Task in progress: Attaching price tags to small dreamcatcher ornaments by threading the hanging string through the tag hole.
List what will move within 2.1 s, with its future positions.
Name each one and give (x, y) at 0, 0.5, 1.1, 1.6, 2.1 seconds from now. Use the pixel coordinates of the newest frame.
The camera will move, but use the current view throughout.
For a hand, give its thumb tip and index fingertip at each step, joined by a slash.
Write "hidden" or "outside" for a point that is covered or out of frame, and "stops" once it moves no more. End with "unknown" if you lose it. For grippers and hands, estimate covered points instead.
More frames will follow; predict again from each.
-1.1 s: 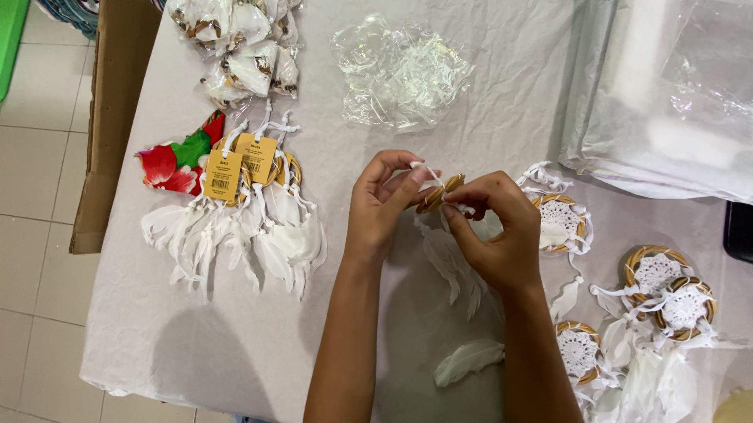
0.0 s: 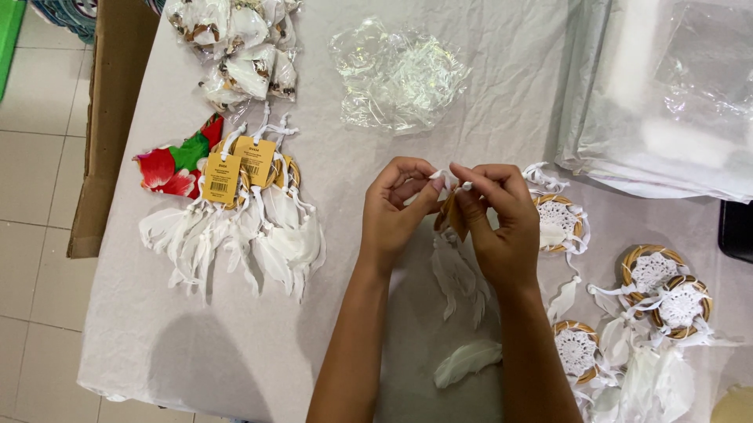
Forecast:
yellow price tag: (456, 217) (450, 225) (449, 228) (455, 233) (450, 234)
left hand: (442, 178)/(434, 174) (439, 182)/(438, 175) (446, 186)/(451, 183) (447, 188)/(451, 177) (448, 194)/(445, 180)
right hand: (456, 187)/(455, 165) (448, 192)/(456, 181) (450, 193)/(461, 181) (455, 198)/(453, 167) (452, 195)/(452, 180)

